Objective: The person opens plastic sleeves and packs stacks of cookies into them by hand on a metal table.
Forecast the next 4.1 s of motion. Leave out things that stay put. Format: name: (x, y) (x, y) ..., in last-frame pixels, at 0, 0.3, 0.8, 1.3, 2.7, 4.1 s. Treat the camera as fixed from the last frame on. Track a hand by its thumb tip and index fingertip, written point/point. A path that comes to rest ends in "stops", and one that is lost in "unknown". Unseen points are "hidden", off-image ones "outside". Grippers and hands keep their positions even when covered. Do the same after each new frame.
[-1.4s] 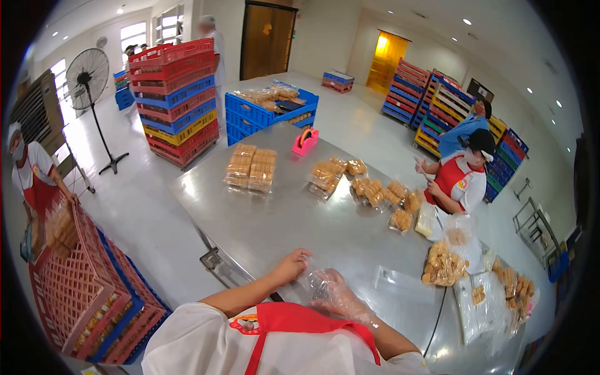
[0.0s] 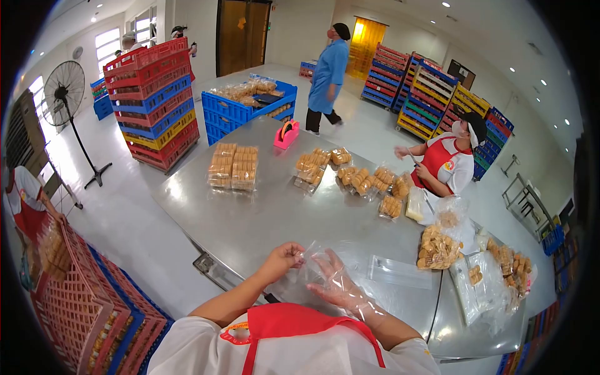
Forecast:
clear plastic sleeve: (323, 272) (323, 269) (325, 272) (326, 278) (347, 260) (347, 260)
left hand: (299, 256)/(302, 249) (298, 255)/(300, 249) (296, 256)/(299, 250) (298, 261)/(301, 253) (275, 244)/(276, 242) (284, 259)/(285, 255)
right hand: (313, 284)/(314, 258) (308, 286)/(311, 258) (302, 282)/(305, 255) (302, 287)/(307, 259) (388, 263)/(382, 263) (364, 307)/(364, 320)

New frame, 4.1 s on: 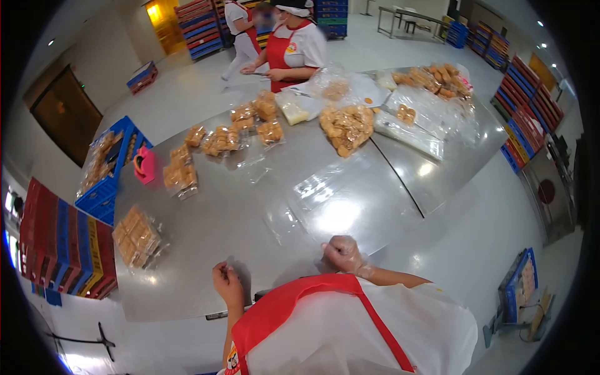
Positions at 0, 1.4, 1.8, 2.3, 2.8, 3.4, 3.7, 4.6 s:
wrapped cookie pack: (270, 133) (279, 140) (307, 231) (299, 273) (301, 267) (304, 263) (308, 264) (305, 268)
left hand: (228, 269)/(226, 265) (233, 264)/(228, 263) (278, 249)/(260, 230) (282, 253)/(282, 251) (271, 252)/(272, 252) (284, 250)/(280, 250) (287, 250)/(286, 250) (289, 252)/(289, 252)
right hand: (323, 246)/(336, 253) (290, 135)/(285, 129) (304, 204)/(304, 202) (301, 249)/(299, 251) (299, 246)/(297, 248) (306, 241)/(303, 242) (313, 239)/(309, 244) (306, 245)/(306, 248)

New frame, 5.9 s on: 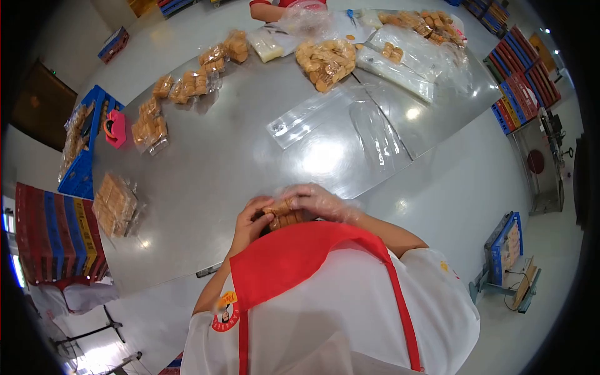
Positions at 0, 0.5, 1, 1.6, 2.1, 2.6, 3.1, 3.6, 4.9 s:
clear plastic sleeve: (375, 133) (375, 133) (375, 133) (441, 114) (430, 104) (423, 84) (339, 131) (216, 181) (229, 175)
wrapped cookie pack: (284, 215) (300, 206) (405, 221) (448, 168) (453, 137) (419, 136) (297, 111) (195, 159) (203, 169)
left hand: (270, 217)/(272, 202) (303, 188)/(307, 180) (395, 184)/(400, 172) (417, 152)/(420, 149) (412, 133)/(417, 121) (409, 130)/(420, 100) (366, 188)/(376, 172) (160, 154)/(174, 135) (247, 194)/(252, 193)
right hand: (293, 202)/(284, 202) (304, 216)/(305, 170) (421, 218)/(410, 202) (464, 168)/(450, 151) (465, 143)/(460, 122) (423, 138)/(422, 106) (308, 104)/(294, 94) (191, 170)/(179, 142) (216, 180)/(197, 174)

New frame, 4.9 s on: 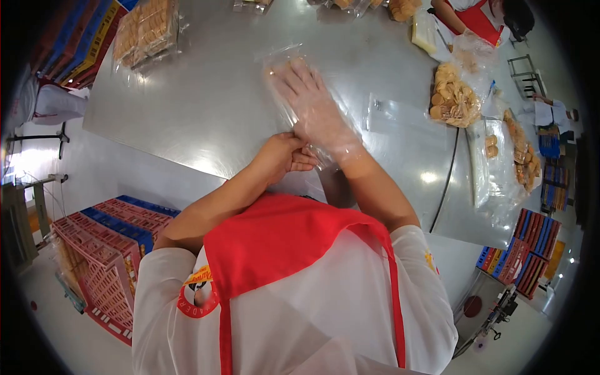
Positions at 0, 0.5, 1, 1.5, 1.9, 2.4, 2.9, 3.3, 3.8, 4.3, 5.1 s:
clear plastic sleeve: (309, 108) (309, 101) (304, 96) stops
wrapped cookie pack: outside outside outside outside (364, 1) (334, 184) (303, 187) (303, 185) (298, 181) (293, 185) (292, 195)
left hand: (305, 139)/(309, 142) (321, 171)/(318, 177) (361, 17)/(364, 7) (360, 11)/(362, 7) outside (336, 142)/(333, 135) (291, 152)/(290, 148) (299, 158)/(302, 154) (289, 154)/(291, 150) (287, 162)/(292, 153) (265, 181)/(285, 173)
right hand: (292, 100)/(280, 77) (305, 111)/(305, 95) (377, 173)/(374, 172) (385, 172)/(380, 174) (380, 173)/(377, 171) (382, 170)/(363, 144) (333, 158)/(325, 162) (328, 158)/(324, 163) (316, 156)/(310, 159) (303, 166)/(301, 163) (307, 175)/(294, 168)

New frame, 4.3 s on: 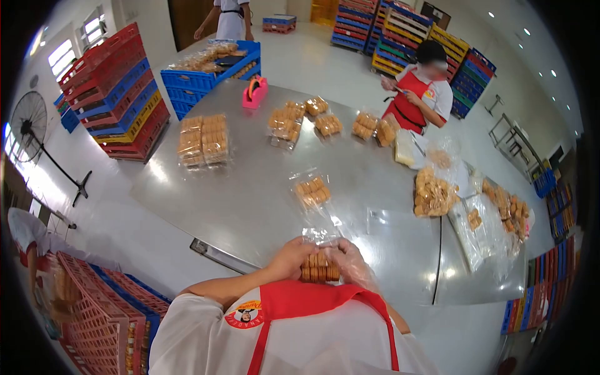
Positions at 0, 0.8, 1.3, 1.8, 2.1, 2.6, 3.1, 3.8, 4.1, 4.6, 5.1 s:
clear plastic sleeve: (318, 210) (318, 210) (318, 210) (318, 210) (318, 210) (318, 210) (318, 210) (324, 200) (340, 211) (337, 217) (340, 229)
wrapped cookie pack: (320, 266) (319, 272) (318, 273) (318, 271) (313, 263) (309, 257) (390, 260) (392, 230) (382, 227) (362, 222) (337, 216)
left hand: (317, 248)/(319, 244) (304, 258)/(316, 254) (305, 268)/(313, 261) (306, 259)/(313, 257) (309, 250)/(312, 249) (310, 239)/(313, 239) (351, 246)/(360, 238) (345, 224)/(353, 214) (363, 216)/(378, 200) (364, 253)/(379, 234) (363, 269)/(381, 244)
right hand: (327, 250)/(325, 249) (330, 257)/(320, 254) (330, 265)/(322, 260) (331, 261)/(325, 256) (313, 276)/(314, 248) (306, 266)/(312, 229) (395, 263)/(392, 248) (396, 235)/(402, 216) (371, 236)/(392, 215) (367, 233)/(365, 221) (350, 231)/(345, 227)

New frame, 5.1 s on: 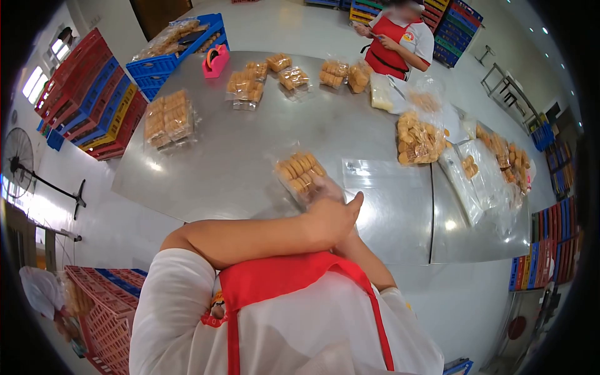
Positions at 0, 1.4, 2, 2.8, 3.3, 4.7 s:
clear plastic sleeve: (312, 186) (309, 171) stops
wrapped cookie pack: (302, 172) (289, 148) stops
wrapped cookie pack: (245, 85) (245, 85) (245, 85) (245, 85) (237, 86) (280, 232)
left hand: (333, 229)/(352, 199) (287, 184)/(275, 171) (309, 191)/(305, 195) (230, 101)/(229, 86) (235, 80)/(235, 78) (272, 209)/(274, 208)
right hand: (315, 186)/(312, 182) (324, 230)/(324, 230) (362, 217)/(359, 217) (398, 227)/(396, 228) (396, 227)/(396, 228) (288, 208)/(288, 210)

